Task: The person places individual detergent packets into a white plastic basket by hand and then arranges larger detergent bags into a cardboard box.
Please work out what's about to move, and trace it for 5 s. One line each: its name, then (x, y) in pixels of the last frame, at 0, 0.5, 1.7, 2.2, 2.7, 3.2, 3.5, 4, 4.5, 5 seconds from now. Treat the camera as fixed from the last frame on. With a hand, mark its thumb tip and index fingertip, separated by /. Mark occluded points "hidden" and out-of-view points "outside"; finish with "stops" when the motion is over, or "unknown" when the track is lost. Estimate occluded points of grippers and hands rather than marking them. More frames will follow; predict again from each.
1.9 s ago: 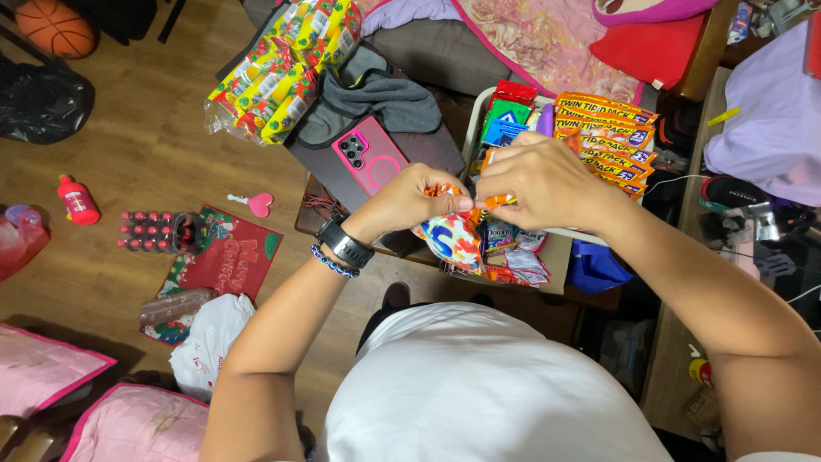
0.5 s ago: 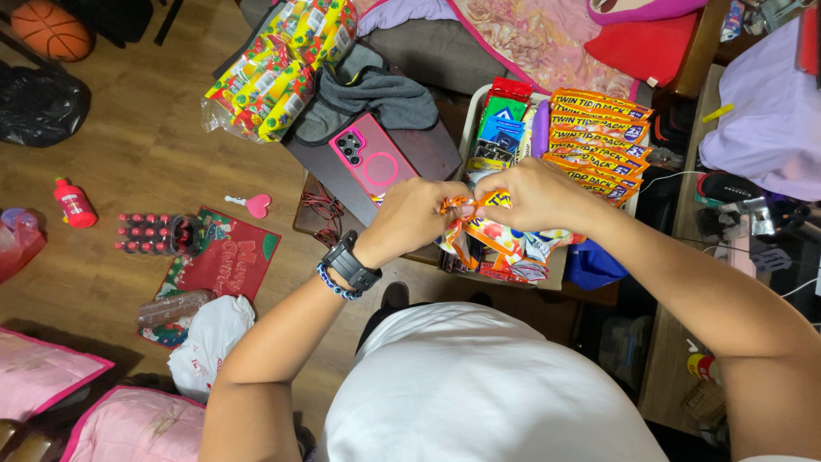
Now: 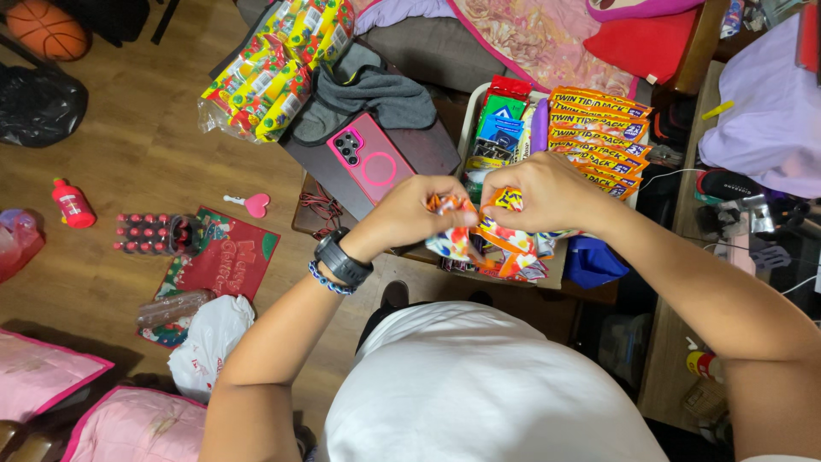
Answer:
orange Surf twin detergent packet: (511, 235) (513, 237) (615, 228) (700, 230) (755, 231) (693, 214) (636, 201) (624, 201) (637, 192) (652, 181)
orange Surf twin detergent packet: (450, 234) (445, 223) (509, 224) (568, 233) (595, 237) (583, 229) (531, 211) (525, 196) (602, 225) (658, 212)
left hand: (475, 221)/(467, 216) (478, 225)/(479, 216) (545, 232)/(538, 221) (592, 237)/(593, 229) (619, 231)/(614, 221) (622, 232)/(613, 174) (565, 201)/(554, 195) (563, 192)/(555, 173) (687, 202)/(687, 154) (586, 216)/(576, 225)
right hand: (494, 217)/(495, 208) (498, 221)/(492, 215) (558, 239)/(559, 227) (610, 239)/(619, 230) (644, 231)/(659, 230) (618, 205)/(619, 196) (618, 210)/(617, 181) (625, 207)/(647, 179) (584, 235)/(589, 202) (663, 225)/(654, 197)

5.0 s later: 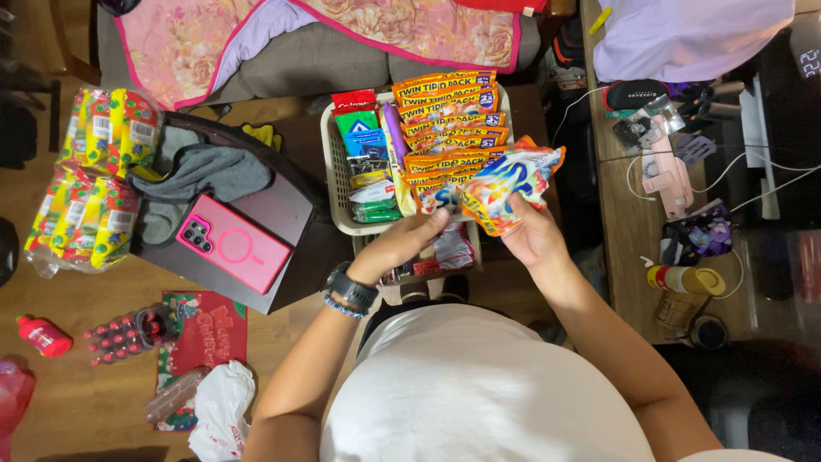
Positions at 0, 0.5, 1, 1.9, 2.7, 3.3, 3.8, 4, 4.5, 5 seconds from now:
orange Surf twin detergent packet: (509, 184) (474, 160) (471, 196) (476, 195) (457, 208) stops
left hand: (440, 213)/(449, 216) (462, 184)/(451, 151) (458, 204)/(474, 173) (461, 203)/(467, 190) (431, 226)/(443, 214) (423, 271)/(420, 265) (420, 233)/(419, 225) (414, 231)/(414, 223) (455, 274)/(459, 262) (459, 263)/(460, 239)
right hand: (514, 197)/(505, 167) (511, 205)/(514, 160) (494, 206)/(493, 159) (456, 238)/(457, 223) (484, 231)/(480, 219) (460, 290)/(464, 286) (462, 261)/(465, 260) (455, 239)/(456, 228) (460, 256)/(458, 242) (455, 297)/(458, 270)

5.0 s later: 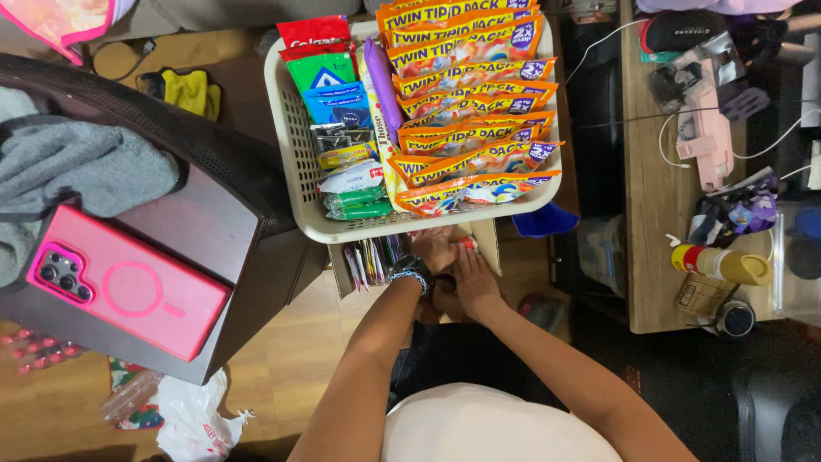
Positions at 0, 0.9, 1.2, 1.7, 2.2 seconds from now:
left hand: (457, 244)/(457, 214) (395, 293)/(401, 272) (363, 227)/(367, 201) (367, 171)/(362, 149) (318, 158)/(279, 136)
right hand: (453, 284)/(456, 252) (495, 315)/(470, 272) (519, 290)/(507, 260) (573, 233)/(561, 201) (574, 137)/(572, 117)

